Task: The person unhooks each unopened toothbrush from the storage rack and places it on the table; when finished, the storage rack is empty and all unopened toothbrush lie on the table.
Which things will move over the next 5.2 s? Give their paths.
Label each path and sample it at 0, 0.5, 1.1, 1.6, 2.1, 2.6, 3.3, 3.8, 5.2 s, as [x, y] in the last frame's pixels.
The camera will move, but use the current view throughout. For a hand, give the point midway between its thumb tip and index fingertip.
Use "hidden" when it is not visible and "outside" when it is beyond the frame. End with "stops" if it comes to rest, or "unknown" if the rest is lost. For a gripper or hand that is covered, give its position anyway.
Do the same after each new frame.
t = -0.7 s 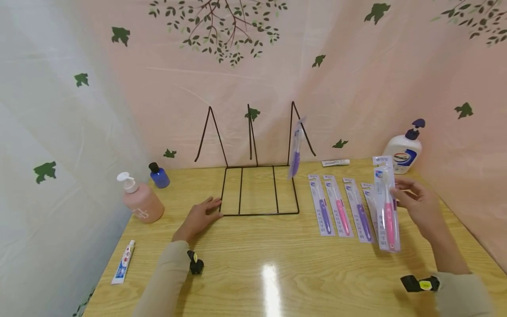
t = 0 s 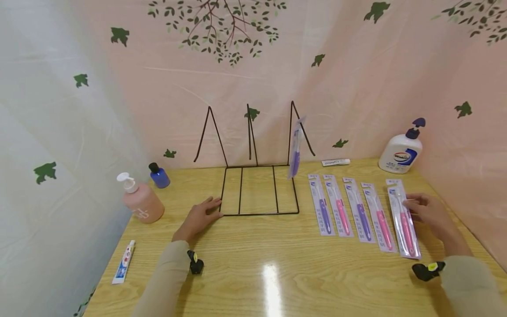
packaged purple toothbrush: [296, 149] [296, 149] [296, 149] [296, 149] [296, 149] [294, 149] [295, 154] [304, 163] [333, 193]
right hand: [405, 198] [400, 204] [389, 180] [344, 160] [313, 150] [301, 145] [302, 150] [310, 152] [341, 181]

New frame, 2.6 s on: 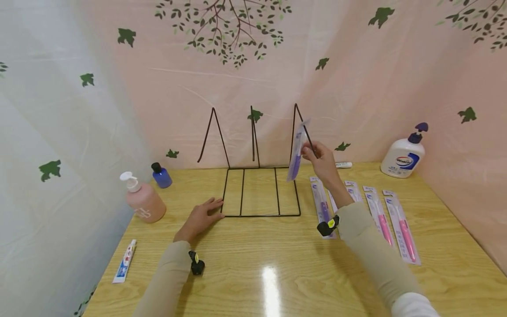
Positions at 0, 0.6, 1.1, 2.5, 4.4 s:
packaged purple toothbrush: [297, 151] [297, 157] [307, 165] [335, 196] [432, 237]
right hand: [304, 148] [305, 152] [313, 155] [344, 184] [433, 223]

